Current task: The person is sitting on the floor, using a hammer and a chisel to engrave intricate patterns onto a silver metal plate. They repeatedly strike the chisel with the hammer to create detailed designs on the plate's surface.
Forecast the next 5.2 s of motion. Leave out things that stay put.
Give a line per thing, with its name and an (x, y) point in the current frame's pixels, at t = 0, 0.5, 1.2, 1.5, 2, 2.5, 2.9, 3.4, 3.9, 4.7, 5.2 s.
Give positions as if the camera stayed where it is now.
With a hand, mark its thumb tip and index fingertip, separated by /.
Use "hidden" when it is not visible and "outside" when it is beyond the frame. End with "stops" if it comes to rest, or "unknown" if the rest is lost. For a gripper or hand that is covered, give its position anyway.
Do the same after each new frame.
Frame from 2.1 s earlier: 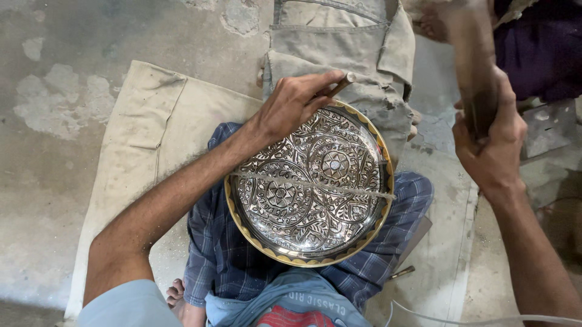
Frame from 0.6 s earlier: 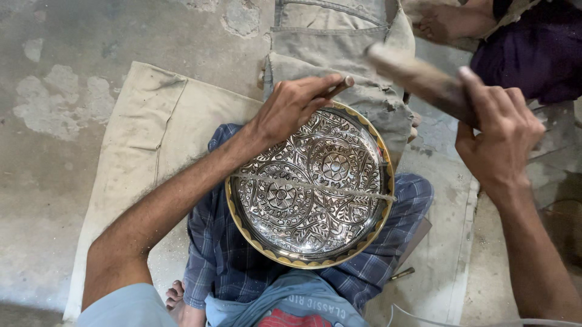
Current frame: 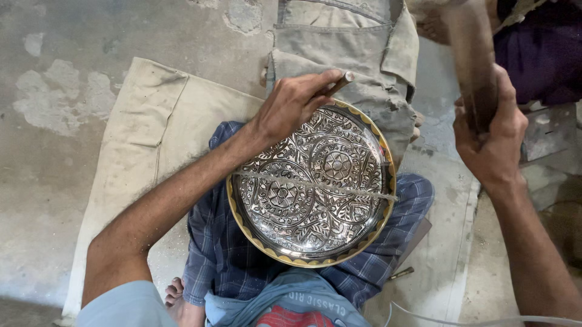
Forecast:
wooden mallet stick: (475, 69) (462, 77) (438, 94) (437, 90) (434, 93) (429, 96) (443, 84) (432, 91) (436, 92) (434, 91) (431, 93)
small metal chisel: (337, 85) (337, 85) (333, 85) (331, 86) (331, 86) (332, 86) (331, 85) (328, 84) (322, 84) stops
left hand: (328, 99)/(340, 72) (326, 99)/(338, 72) (324, 99)/(334, 74) (322, 99)/(334, 73) (320, 98)/(331, 74) (320, 98)/(333, 72) (320, 97)/(331, 71) (317, 95)/(327, 74) (316, 94)/(325, 73) (311, 98)/(323, 73) (311, 95)/(322, 74)
right hand: (464, 103)/(491, 63) (470, 106)/(486, 60) (469, 110)/(451, 71) (466, 101)/(460, 69) (471, 104)/(453, 77) (458, 111)/(444, 81) (466, 107)/(458, 73) (462, 95)/(445, 69) (470, 111)/(449, 79) (461, 101)/(449, 77) (456, 99)/(438, 75)

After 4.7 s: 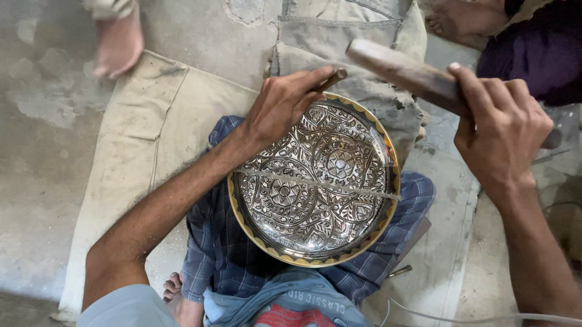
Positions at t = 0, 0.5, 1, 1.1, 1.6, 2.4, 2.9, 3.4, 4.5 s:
wooden mallet stick: (446, 91) (443, 93) (443, 88) (442, 84) (445, 89) (440, 88) (424, 95) (422, 102) (425, 134)
small metal chisel: (329, 83) (328, 81) (329, 81) (325, 80) (325, 82) (322, 80) (322, 80) (209, 175) (177, 137)
thin twine rope: (316, 183) (316, 183) (316, 183) (316, 183) (316, 183) (316, 183) (316, 183) (316, 183) (314, 161)
left hand: (318, 93)/(331, 68) (318, 90)/(330, 69) (319, 92)/(331, 65) (318, 89)/(330, 65) (317, 91)/(326, 67) (315, 90)/(321, 67) (315, 92)/(320, 69) (238, 177)/(213, 168) (203, 139)/(169, 128)
right hand: (472, 103)/(462, 77) (468, 100)/(452, 75) (462, 112)/(452, 72) (471, 101)/(461, 65) (474, 103)/(459, 73) (464, 103)/(452, 71) (449, 105)/(443, 78) (409, 141)/(420, 116) (400, 170)/(412, 142)

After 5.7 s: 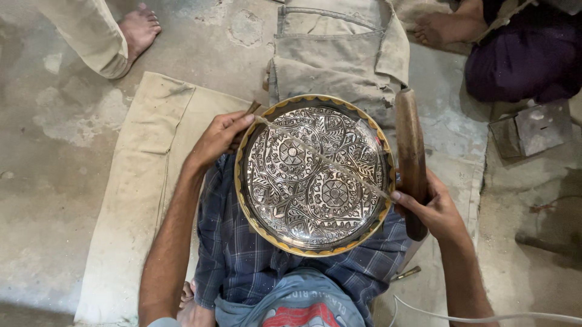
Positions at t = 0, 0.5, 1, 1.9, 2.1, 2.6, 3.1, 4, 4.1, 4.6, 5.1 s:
wooden mallet stick: (411, 162) (417, 163) (444, 160) (474, 161) (473, 162) (483, 164) (481, 170) (523, 161) (483, 164) (486, 168) (482, 165)
small metal chisel: (244, 119) (200, 127) (350, 83) (398, 126) stops
thin twine rope: (322, 159) (318, 179) stops
left hand: (248, 119)/(258, 123) (210, 128)/(213, 133) (355, 95)/(361, 66) (388, 138)/(411, 116) (388, 138)/(411, 119) (388, 140)/(411, 125) (387, 141)/(410, 131) (384, 140)/(407, 124) (385, 140)/(407, 123) (384, 141)/(408, 129) (384, 139)/(405, 123)
right hand: (394, 195)/(399, 171) (400, 194)/(406, 170) (419, 195)/(446, 160) (447, 199)/(483, 171) (456, 192)/(492, 162) (472, 188)/(503, 160) (507, 180)/(507, 160) (502, 182)/(529, 150) (510, 187)/(507, 154) (522, 183)/(510, 159) (511, 181)/(504, 156)

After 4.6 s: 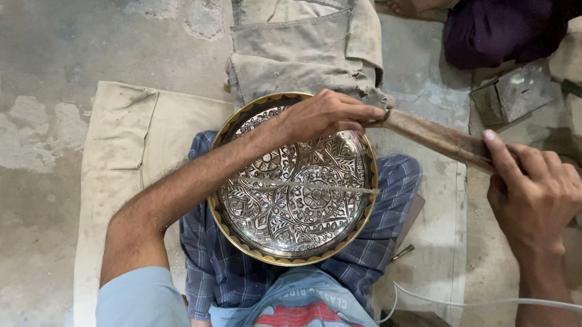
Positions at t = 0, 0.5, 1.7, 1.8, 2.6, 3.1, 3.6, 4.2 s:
wooden mallet stick: (468, 150) (463, 147) (471, 134) (476, 132) (467, 130) (498, 113) (494, 116) (480, 117)
small metal chisel: (373, 122) (371, 118) (371, 120) (371, 118) (367, 113) (365, 112) stops
left hand: (362, 132)/(385, 118) (362, 131)/(381, 111) (359, 131)/(381, 114) (359, 130)/(381, 112) (356, 126)/(375, 105) (354, 124)/(372, 103) stops
right hand: (505, 160)/(491, 140) (494, 160)/(485, 136) (500, 147)/(501, 116) (510, 145)/(508, 116) (504, 149)/(487, 120) (495, 140)/(513, 103) (498, 135)/(523, 95) (491, 138)/(500, 107)

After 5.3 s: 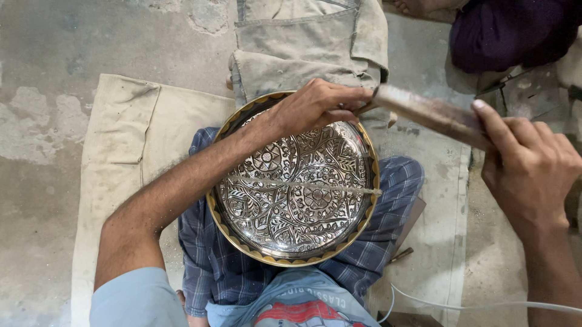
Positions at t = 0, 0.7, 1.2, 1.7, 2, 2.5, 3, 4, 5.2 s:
wooden mallet stick: (464, 125) (483, 112) (475, 115) (465, 113) (484, 106) (467, 107) (457, 109) (455, 115) (488, 83)
small metal chisel: (365, 107) (363, 109) (362, 108) (361, 107) (358, 104) (357, 104) (356, 104) (350, 103) (352, 98)
left hand: (354, 119)/(371, 99) (351, 121)/(371, 102) (351, 119)/(370, 101) (351, 119)/(370, 101) (347, 116)/(363, 93) (347, 115)/(364, 93) (346, 116)/(363, 96) (343, 114)/(360, 93) (342, 111)/(358, 84)
right hand: (498, 135)/(485, 111) (500, 137)/(502, 106) (503, 133)/(502, 104) (493, 129)/(499, 96) (494, 127)/(488, 107) (489, 115)/(505, 84) (494, 123)/(486, 92) (493, 118)/(481, 103) (483, 121)/(494, 89)

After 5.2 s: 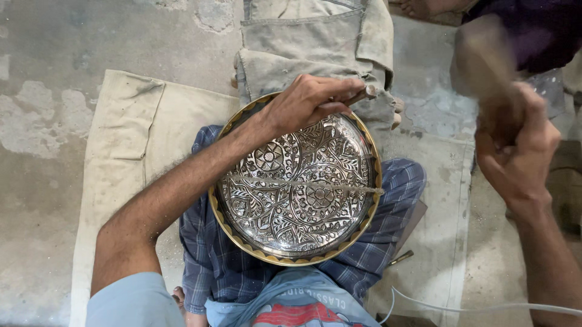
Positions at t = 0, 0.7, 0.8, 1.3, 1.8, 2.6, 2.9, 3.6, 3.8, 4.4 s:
wooden mallet stick: (494, 86) (455, 102) (476, 91) (463, 96) (457, 96) (459, 95) (458, 90) (454, 99) (496, 72) (451, 99)
small metal chisel: (356, 98) (355, 97) (356, 100) (355, 99) (352, 96) (351, 96) (352, 96) (350, 96) (348, 93) (345, 90)
left hand: (346, 111)/(362, 85) (345, 109)/(362, 84) (344, 114)/(362, 91) (342, 113)/(360, 89) (342, 110)/(357, 86) (342, 111)/(358, 87) (341, 111)/(355, 86) (340, 108)/(356, 85) (339, 108)/(352, 80) (337, 106)/(349, 77)
right hand: (488, 125)/(500, 92) (502, 121)/(490, 100) (490, 115)/(492, 91) (496, 114)/(495, 93) (495, 116)/(491, 95) (497, 109)/(492, 87) (494, 112)/(490, 89) (496, 112)/(489, 96) (484, 111)/(490, 90) (489, 107)/(487, 91)

